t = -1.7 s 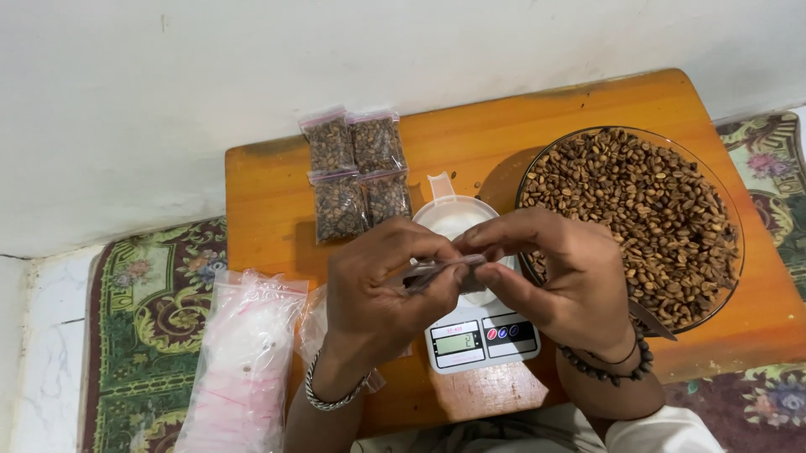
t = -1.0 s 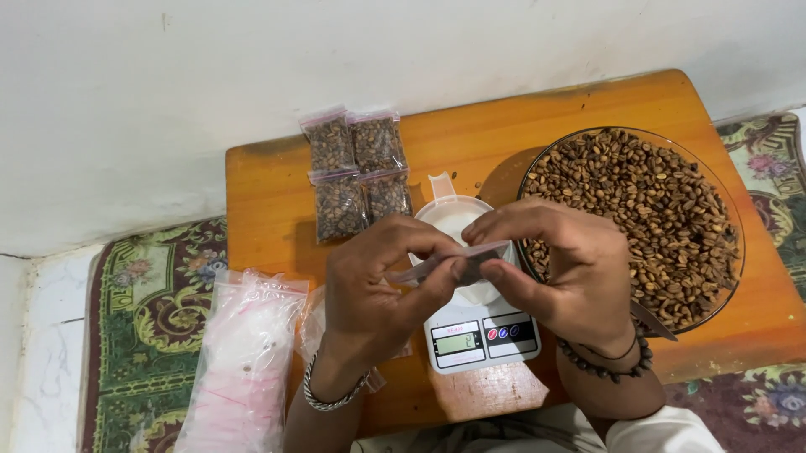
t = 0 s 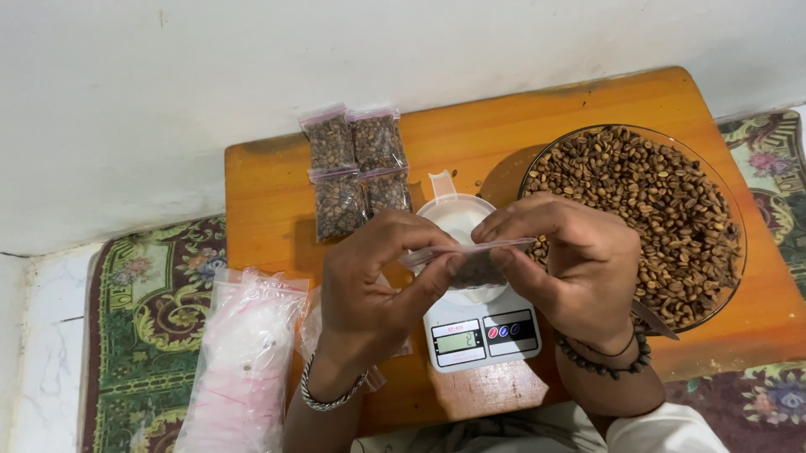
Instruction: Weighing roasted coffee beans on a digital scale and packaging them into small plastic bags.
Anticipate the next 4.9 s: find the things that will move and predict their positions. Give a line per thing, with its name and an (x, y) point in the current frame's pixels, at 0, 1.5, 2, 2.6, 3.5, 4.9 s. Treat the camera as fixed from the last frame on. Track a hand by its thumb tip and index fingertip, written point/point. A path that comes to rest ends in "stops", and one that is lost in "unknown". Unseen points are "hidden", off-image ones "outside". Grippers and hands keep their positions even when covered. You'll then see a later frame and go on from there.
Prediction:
small zip bag of coffee beans: (471, 264) (477, 266) (474, 269) (462, 261) (464, 261) (326, 141)
left hand: (460, 262)/(452, 255) (449, 265)/(442, 260) (467, 275)/(455, 262) (472, 281)/(453, 241) (442, 258)/(431, 248) (319, 154)/(297, 125)
right hand: (495, 260)/(500, 245) (490, 261)/(498, 245) (477, 273)/(486, 256) (485, 260)/(490, 245) (500, 246)/(502, 236) (598, 211)/(587, 173)

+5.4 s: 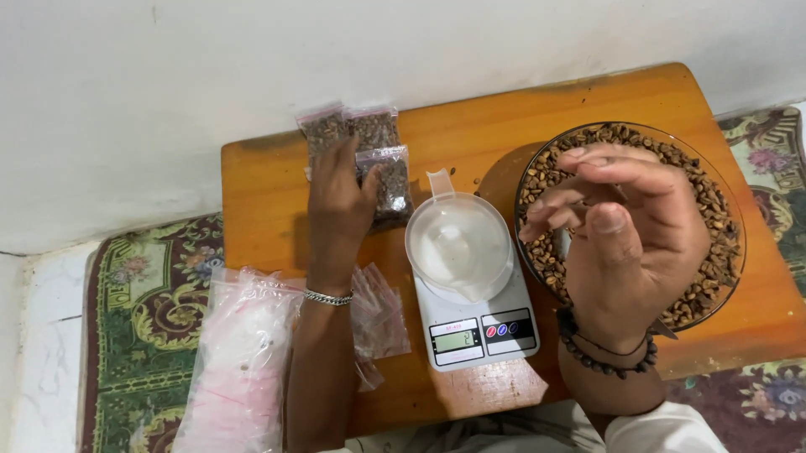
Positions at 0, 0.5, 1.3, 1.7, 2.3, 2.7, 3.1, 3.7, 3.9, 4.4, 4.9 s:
metal spoon: (563, 243) (563, 243) (563, 243) (563, 243) (606, 275) (603, 274) (609, 254) (638, 256) (655, 274) (627, 255) (606, 266)
translucent plastic measuring cup: (458, 244) (458, 244) (458, 244) (462, 254) stops
left hand: (376, 169)/(355, 138) (405, 194)/(372, 158) (462, 217)/(463, 179) (437, 214)/(434, 206) (422, 224)/(416, 220) (423, 229)/(415, 230) (423, 229)/(414, 233) (423, 228)/(415, 233) (427, 234)/(414, 224) (427, 234)/(415, 212) (426, 235)/(418, 211)
right hand: (607, 205)/(600, 169) (610, 207)/(595, 173) (609, 215)/(598, 182) (661, 256)/(647, 226) (618, 307)/(638, 291) (629, 296)/(632, 271) (642, 275)/(646, 250) (685, 248)/(696, 232) (699, 262)/(708, 249) (677, 271)/(678, 261) (672, 295)/(665, 281)

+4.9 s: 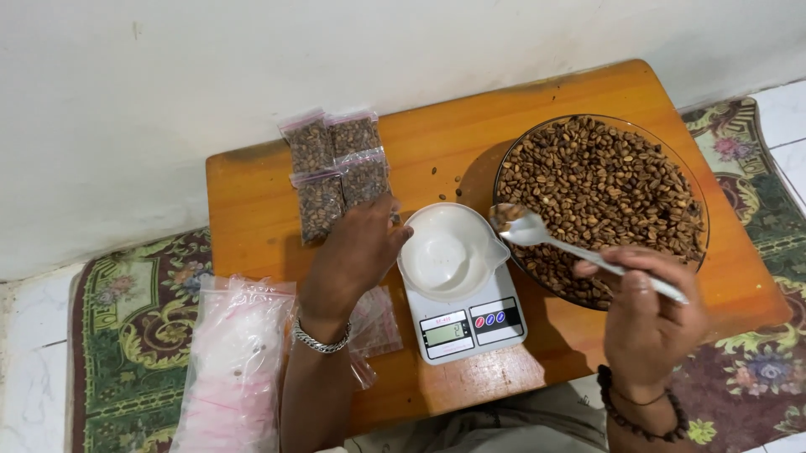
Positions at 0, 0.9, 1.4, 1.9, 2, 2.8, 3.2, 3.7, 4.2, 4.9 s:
metal spoon: (574, 250) (595, 256) (601, 249) (523, 271) (525, 273) (592, 239) (613, 239) (514, 269) (582, 249) (592, 246)
right hand: (635, 273)/(628, 260) (625, 266)/(624, 256) (648, 273)/(642, 267) (560, 313)/(553, 296) (564, 318)/(557, 303) (621, 256)/(618, 248) (669, 266)/(657, 252) (546, 307)/(537, 295) (614, 273)/(607, 261) (646, 271)/(635, 262)

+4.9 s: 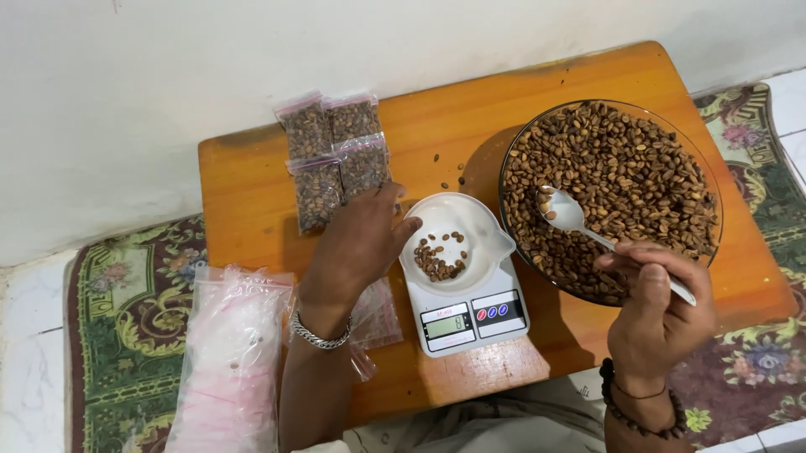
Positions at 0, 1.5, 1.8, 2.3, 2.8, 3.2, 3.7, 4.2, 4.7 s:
metal spoon: (601, 239) (607, 223) (619, 222) (566, 244) (541, 260) (593, 273) (589, 252) (568, 257) (557, 248)
right hand: (657, 266)/(644, 257) (632, 239)/(623, 228) (668, 244)/(658, 233) (621, 280)/(612, 270) (581, 301)/(569, 286) (643, 274)/(635, 261) (643, 271)/(628, 259) (626, 289)/(615, 276) (597, 292)/(586, 276)

